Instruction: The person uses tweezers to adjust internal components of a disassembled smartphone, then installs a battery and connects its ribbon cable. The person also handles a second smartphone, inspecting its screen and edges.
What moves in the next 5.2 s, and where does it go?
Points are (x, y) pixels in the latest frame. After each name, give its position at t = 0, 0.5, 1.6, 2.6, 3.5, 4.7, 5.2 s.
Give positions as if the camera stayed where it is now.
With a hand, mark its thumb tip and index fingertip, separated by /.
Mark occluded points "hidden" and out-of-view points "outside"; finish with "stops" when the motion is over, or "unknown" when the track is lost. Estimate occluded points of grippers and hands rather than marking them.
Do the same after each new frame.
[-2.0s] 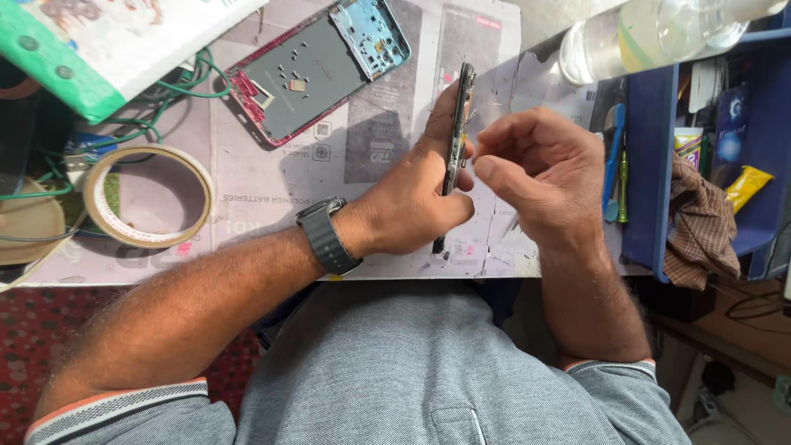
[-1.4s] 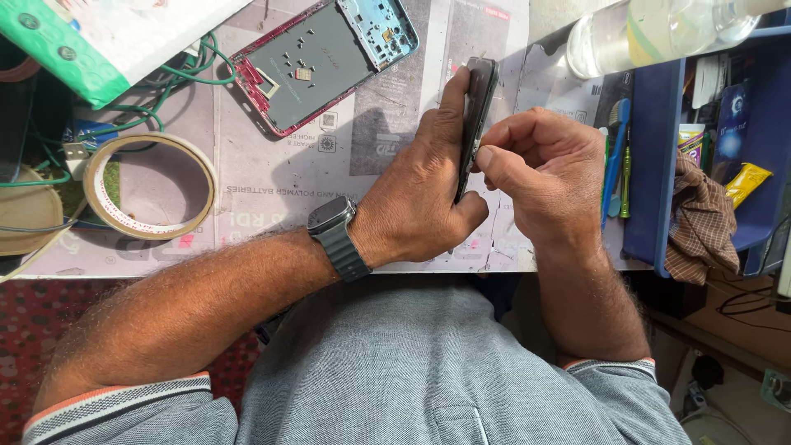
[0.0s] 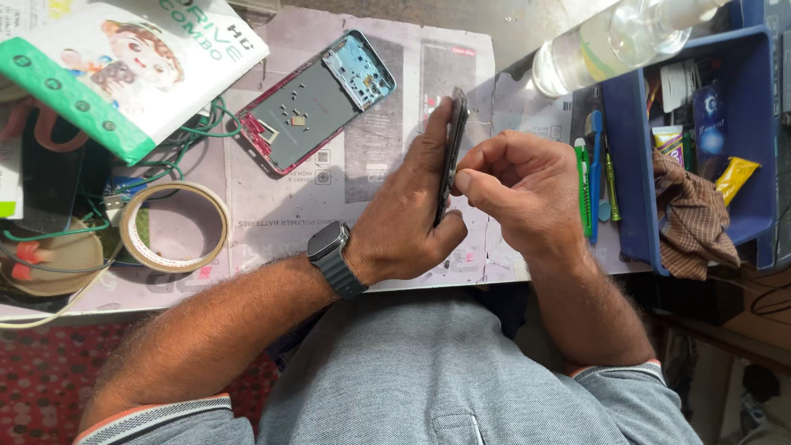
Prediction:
disassembled smartphone: (451, 161) (449, 158) (458, 155) (459, 154) (461, 153) (425, 140) (465, 129)
left hand: (448, 217)/(431, 92) (447, 212)/(420, 100) (459, 211)/(417, 106) (458, 211)/(419, 106) (456, 214)/(422, 107) (444, 182)/(403, 72) (456, 194)/(419, 74)
right hand: (464, 178)/(466, 169) (460, 178)/(465, 174) (469, 182)/(476, 178) (469, 179)/(475, 175) (470, 180)/(475, 174) (436, 233)/(450, 173) (492, 218)/(465, 144)

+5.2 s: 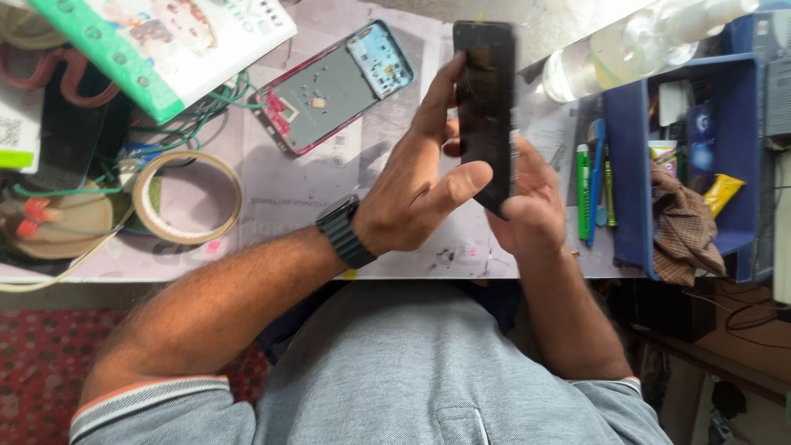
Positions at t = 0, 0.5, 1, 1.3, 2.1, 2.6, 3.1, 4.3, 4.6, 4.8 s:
disassembled smartphone: (486, 116) (517, 118) (516, 117) (514, 117) (514, 116) (493, 116) (442, 141) (450, 160) (446, 152) (441, 152)
left hand: (476, 176)/(446, 61) (474, 176)/(476, 86) (473, 173)/(474, 85) (474, 174)/(476, 84) (472, 174)/(475, 84) (479, 175)/(462, 80) (437, 154)/(463, 105) (446, 174)/(461, 139) (447, 159)/(464, 123) (443, 159)/(453, 127)
right hand: (505, 205)/(481, 134) (567, 184)/(492, 143) (567, 180)/(489, 141) (564, 180)/(491, 143) (567, 179)/(492, 145) (530, 190)/(479, 134) (447, 212)/(469, 165) (469, 156)/(476, 148) (466, 146)/(469, 131) (460, 143)/(462, 135)

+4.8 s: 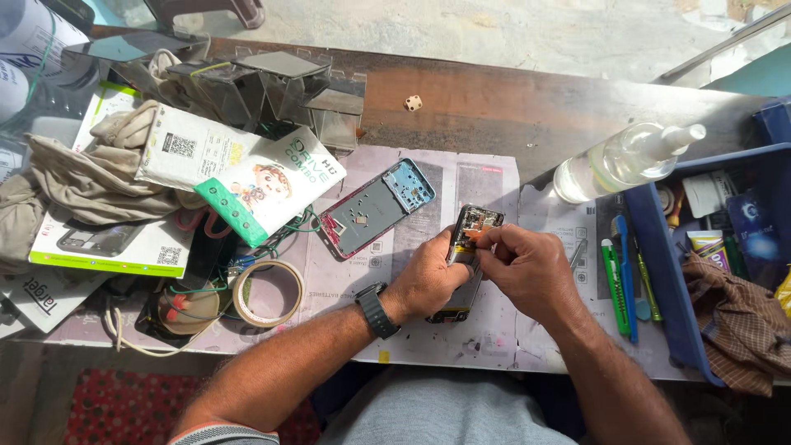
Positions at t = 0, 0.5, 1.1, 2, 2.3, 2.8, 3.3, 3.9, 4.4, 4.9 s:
disassembled smartphone: (465, 262) (462, 267) (461, 266) (465, 287) (458, 298) (464, 304) (477, 304) (427, 336) (369, 310) (314, 311)
roll of tape: (268, 293) (268, 293) (268, 293) (268, 293) (268, 293) (268, 293) (268, 293) (268, 293) (279, 299) (249, 302)
left hand: (466, 269)/(476, 240) (463, 274)/(478, 250) (461, 272)/(475, 244) (443, 263)/(492, 263) (427, 276)/(478, 272) (442, 281)/(477, 274) (473, 286)/(489, 269) (425, 342)/(431, 319) (299, 349)/(292, 346) (257, 367)/(255, 355)
right hand: (482, 254)/(484, 247) (479, 256)/(482, 250) (479, 256)/(482, 252) (485, 349)/(507, 326) (477, 366)/(494, 337) (473, 382)/(486, 329) (475, 383)/(489, 312) (461, 377)/(465, 310) (395, 342)/(400, 293) (329, 346)/(342, 302)

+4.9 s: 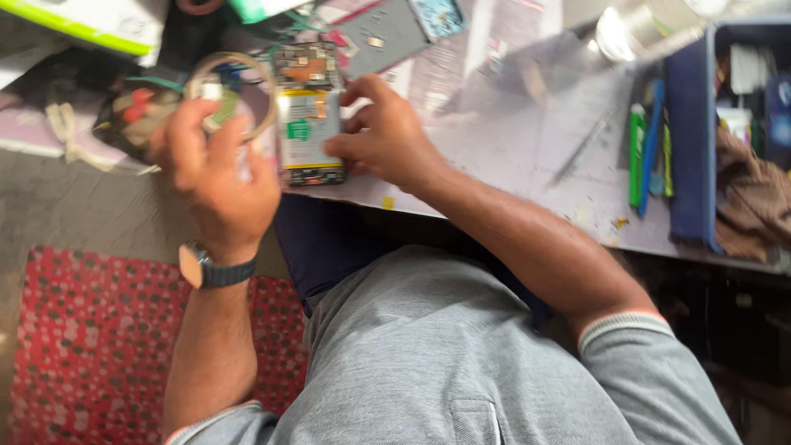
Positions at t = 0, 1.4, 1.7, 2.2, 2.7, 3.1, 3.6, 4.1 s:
left hand: (247, 150)/(245, 129) (456, 172)/(440, 176) (455, 174)/(435, 182) (456, 170)/(439, 172) (453, 170)/(437, 172) (484, 190)/(484, 161) (539, 106)/(594, 5) (529, 102)/(568, 4)
right hand: (328, 145)/(344, 104) outside outside outside outside outside outside outside

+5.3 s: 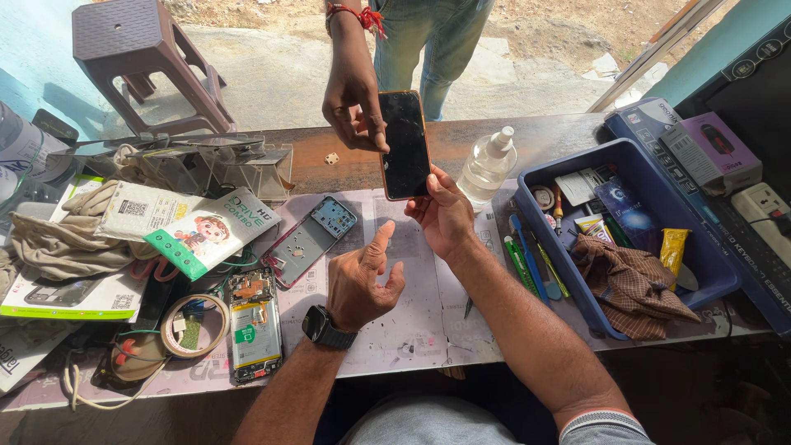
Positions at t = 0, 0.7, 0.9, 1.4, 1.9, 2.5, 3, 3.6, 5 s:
smartphone in an orange case: (403, 145) (402, 146) (401, 147) (402, 147) (400, 152) (387, 172) (312, 296) (298, 410) outside
left hand: (398, 265)/(387, 220) (397, 265)/(388, 221) (395, 265)/(387, 223) (395, 266)/(386, 224) (396, 266)/(387, 225) (394, 259)/(363, 217) (268, 285)/(270, 238) (232, 395)/(261, 376) outside
right hand: (431, 175)/(419, 162) (433, 176)/(420, 163) (433, 178)/(420, 164) (434, 179)/(422, 166) (433, 179)/(419, 167) (424, 182)/(406, 167) (384, 313)/(360, 286) (348, 417)/(328, 394) outside

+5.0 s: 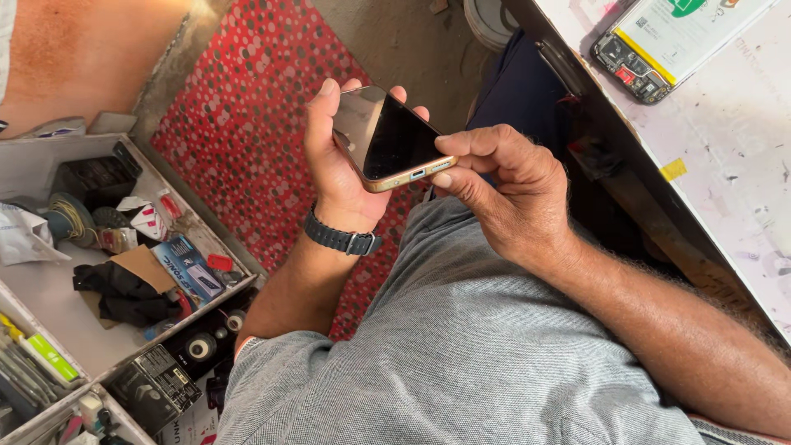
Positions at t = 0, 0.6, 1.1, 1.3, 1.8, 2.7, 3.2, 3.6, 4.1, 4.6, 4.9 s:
smartphone in an orange case: (387, 137) (461, 146) (782, 212) outside outside outside outside outside outside outside outside
left hand: (324, 89)/(359, 87) (414, 50)/(470, 33) outside outside outside outside outside outside outside outside outside
right hand: (444, 179)/(443, 146) (507, 248)/(527, 212) (702, 303)/(778, 332) (789, 283)/outside outside outside (760, 273)/outside unknown

